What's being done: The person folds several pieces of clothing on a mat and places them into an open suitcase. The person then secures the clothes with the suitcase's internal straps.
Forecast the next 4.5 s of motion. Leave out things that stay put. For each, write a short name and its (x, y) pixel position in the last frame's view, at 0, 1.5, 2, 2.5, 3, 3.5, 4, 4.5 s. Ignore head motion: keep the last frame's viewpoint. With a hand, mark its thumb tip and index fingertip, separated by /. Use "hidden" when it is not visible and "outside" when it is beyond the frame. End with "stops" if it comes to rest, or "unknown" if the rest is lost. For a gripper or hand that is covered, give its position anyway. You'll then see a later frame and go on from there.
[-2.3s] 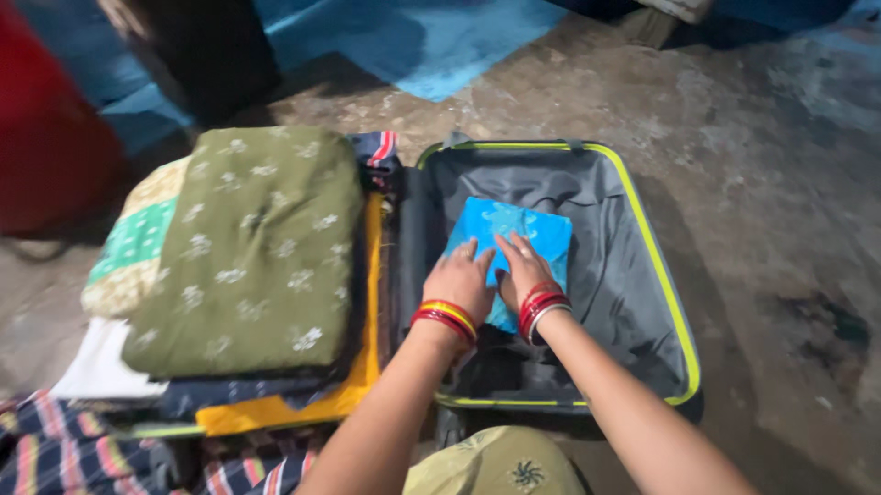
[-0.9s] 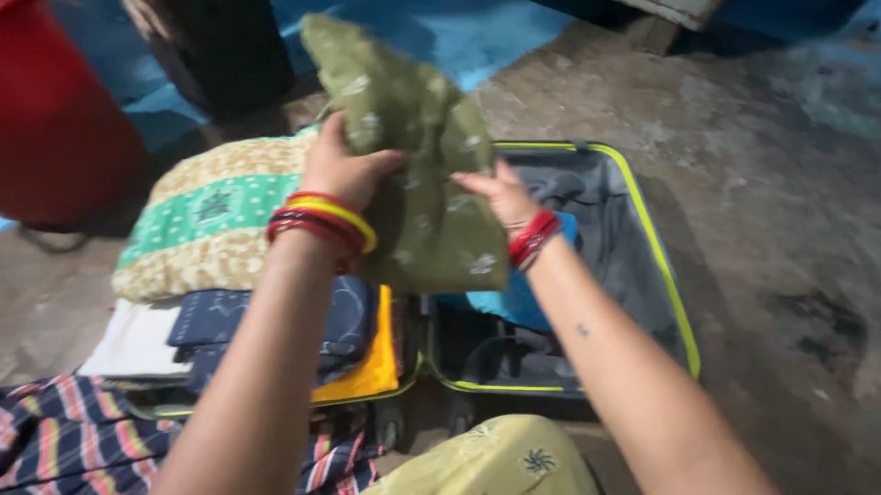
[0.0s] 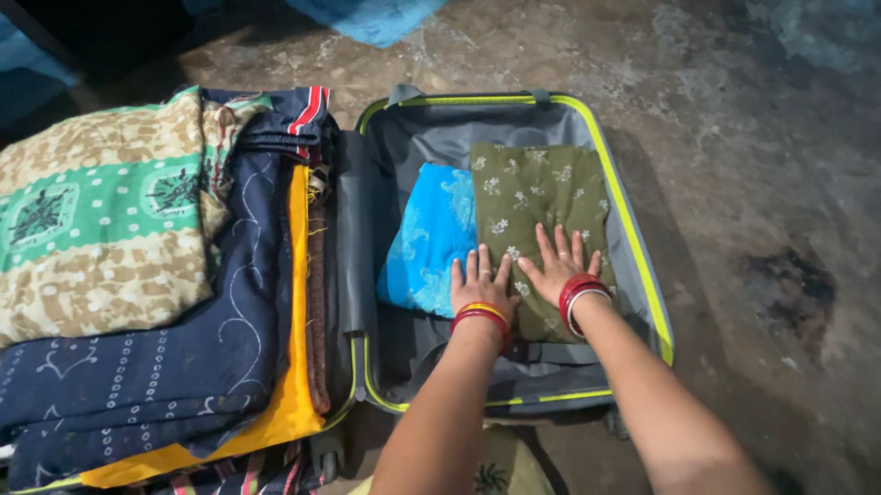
bright blue folded cloth: (436, 241) (433, 252) (432, 251) (429, 268) stops
olive green floral cloth: (540, 227) (544, 243) (533, 256) stops
beige and green patterned cloth: (103, 217) (103, 217) (103, 217) (101, 221) (115, 221) (166, 227) (160, 234) (282, 129)
left hand: (521, 293)/(509, 249) (437, 278)/(386, 239) (461, 298)/(427, 256) (233, 282)/(159, 211) (173, 287)/(151, 239) (60, 299)/(105, 281) (31, 297)/(64, 264) (176, 107)/(214, 86)
right hand: (520, 263)/(541, 224) (472, 311)/(496, 252) (475, 294)/(494, 253) (292, 230)/(299, 202) (187, 177)/(168, 193) (249, 217)/(232, 211) (254, 211)/(225, 213) (401, 127)/(370, 121)

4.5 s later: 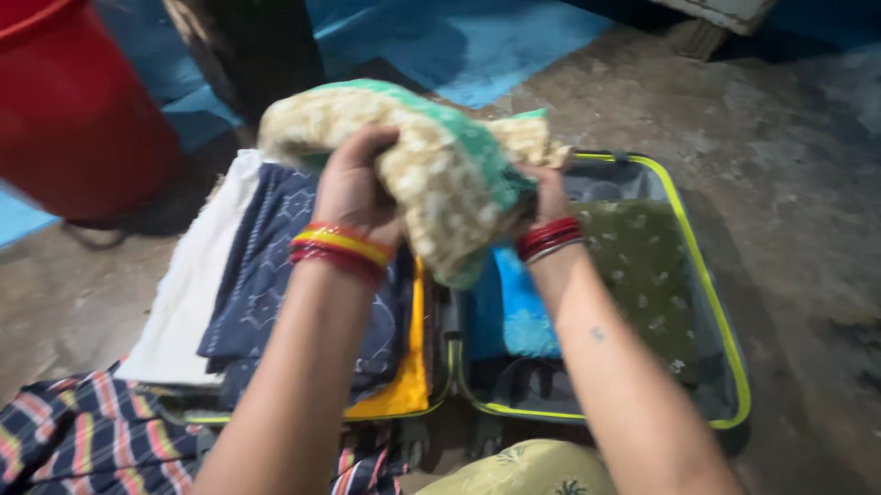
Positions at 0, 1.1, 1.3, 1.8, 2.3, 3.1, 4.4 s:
beige and green patterned cloth: (420, 158) (570, 201) (571, 190) (558, 199) (565, 198) (601, 147) (573, 238)
left hand: (390, 131)/(410, 120) (541, 272)/(554, 221) (539, 207)/(561, 189) (552, 212)/(538, 190) (544, 265)/(535, 211) (532, 115)/(542, 102) (513, 225)/(514, 207)
right hand: (516, 163)/(490, 158) (625, 238)/(661, 217) (637, 232)/(650, 207) (557, 198)/(567, 173) (554, 229)/(568, 193) (689, 133)/(662, 104) (615, 234)/(609, 204)

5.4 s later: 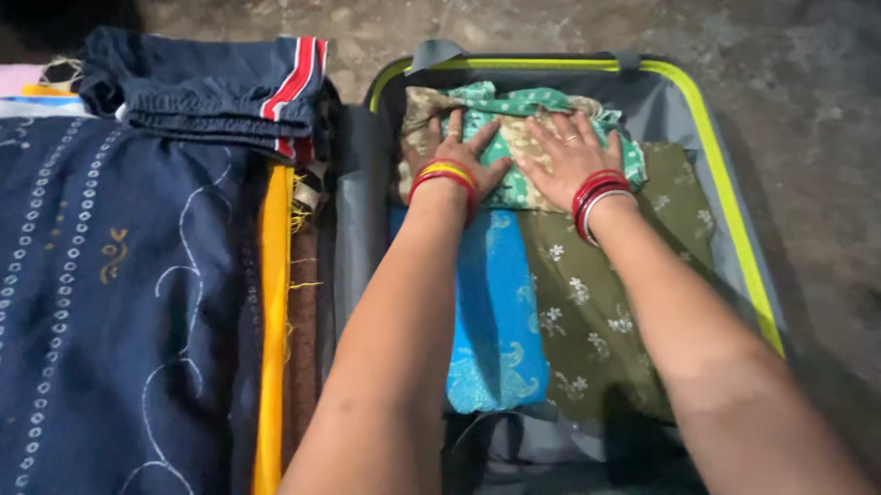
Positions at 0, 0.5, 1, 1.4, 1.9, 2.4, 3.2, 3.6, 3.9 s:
beige and green patterned cloth: (516, 148) (515, 155) (519, 211) stops
navy shorts with red stripe: (213, 91) (213, 91) (131, 132) (605, 302) (614, 397) (541, 377) (560, 420) (543, 396) (533, 436)
gray suitcase strap: hidden hidden hidden hidden (507, 414) (594, 472) (499, 459) stops
left hand: (509, 169)/(494, 126) (399, 155)/(408, 106) (252, 116)/(245, 104) (534, 334)/(565, 270) (548, 360)/(567, 308) (557, 399)/(570, 365) (539, 456)/(538, 342) (514, 437)/(529, 346) (476, 413)/(491, 361)
right hand: (521, 170)/(531, 125) (491, 176)/(496, 132) (358, 172)/(369, 151) (684, 184)/(589, 216) (554, 415)/(554, 409) (653, 447)/(641, 420) (558, 421)/(536, 335) (555, 403)/(534, 330) (570, 422)/(527, 343)

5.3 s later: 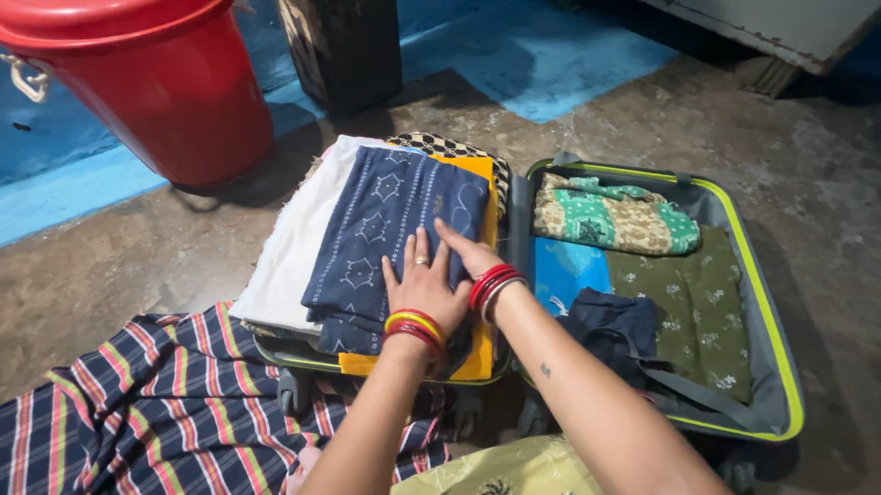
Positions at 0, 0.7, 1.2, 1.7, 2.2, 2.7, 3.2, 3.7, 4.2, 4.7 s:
navy cloth with white pattern: (396, 247) (631, 225) (698, 281) (691, 288) (684, 284) stops
gray suitcase strap: (695, 392) hidden hidden hidden hidden (636, 340) (660, 359) (683, 328) (676, 338) (676, 338)
left hand: (463, 288)/(441, 238) (666, 277)/(657, 218) (665, 349)/(672, 321) (633, 346)/(615, 306) (615, 338)/(612, 329) (617, 334)/(625, 323) (669, 357)/(650, 343) (627, 292)/(632, 287) (589, 308)/(593, 294) (582, 310)/(587, 294)
right hand: (442, 225)/(437, 238) (671, 218)/(641, 217) (700, 285)/(734, 249) (647, 315)/(665, 282) (645, 304)/(657, 280) (648, 311)/(657, 285) (650, 312)/(657, 284) (655, 320)/(647, 288) (641, 322)/(644, 286) (639, 324)/(640, 288)

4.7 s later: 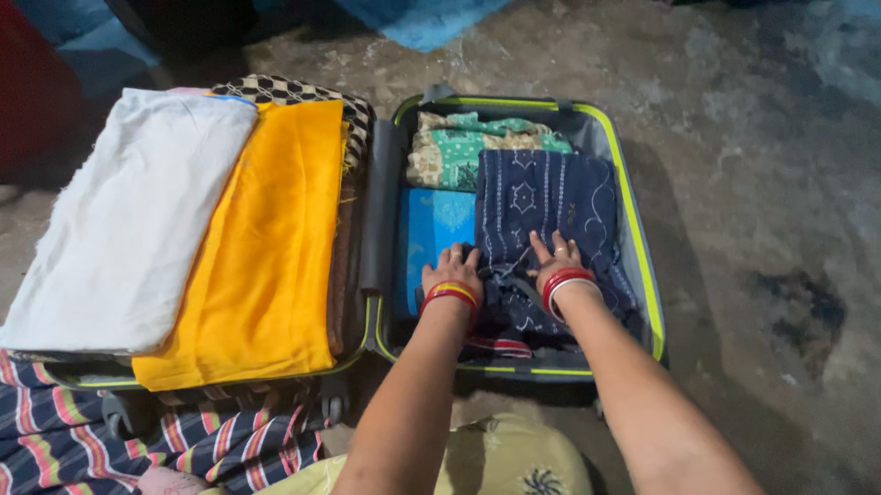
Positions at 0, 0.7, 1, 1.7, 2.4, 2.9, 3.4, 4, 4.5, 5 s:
white folded cloth: (131, 223) (131, 223) (131, 223) (132, 244) (386, 203) (457, 230) (449, 232) (443, 235) (436, 256) (436, 256)
left hand: (469, 271)/(476, 250) (491, 272)/(481, 234) (293, 252)/(288, 221) (175, 265)/(182, 270) (468, 279)/(450, 221) (459, 315)/(453, 278) (460, 284)/(456, 266) (445, 340)/(469, 273) (346, 236)/(323, 202) (234, 253)/(232, 252)
right hand: (533, 272)/(533, 233) (563, 244)/(555, 211) (460, 208)/(455, 158) (244, 200)/(246, 207) (467, 166)/(464, 135) (499, 251)/(524, 218) (516, 324)/(497, 247) (551, 296)/(519, 291) (420, 268)/(406, 242) (332, 269)/(359, 215)

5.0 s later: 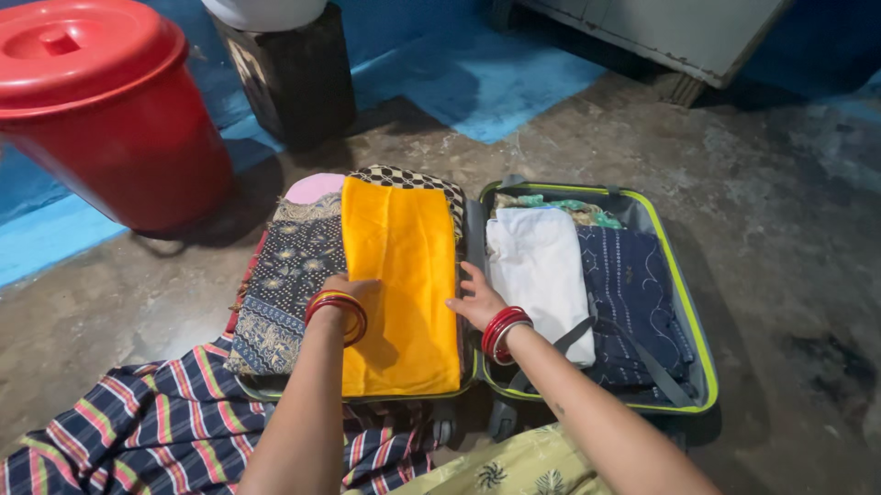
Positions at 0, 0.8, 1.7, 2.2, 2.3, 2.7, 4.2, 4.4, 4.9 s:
yellow folded cloth: (399, 286) (506, 236) (563, 236) (564, 247) stops
gray suitcase strap: (599, 330) (599, 330) (599, 330) (599, 330) (599, 330) (611, 305) (613, 212) (611, 211) (620, 210)
gray suitcase strap: (512, 182) (512, 182) (512, 182) (512, 182) (512, 182) (512, 182) (528, 166) (554, 158) (599, 195)
left hand: (378, 283)/(368, 284) (485, 205)/(475, 192) (570, 257)/(566, 231) (560, 278)/(549, 253) (563, 277)/(551, 261) (592, 315)/(577, 318) (524, 159)/(511, 163) (539, 157)/(529, 159) (594, 215)/(577, 202)
right hand: (447, 302)/(465, 262) (575, 215)/(555, 199) (571, 259)/(571, 230) (557, 277)/(556, 254) (573, 265)/(570, 255) (606, 278)/(600, 274) (598, 263)/(585, 269) stops

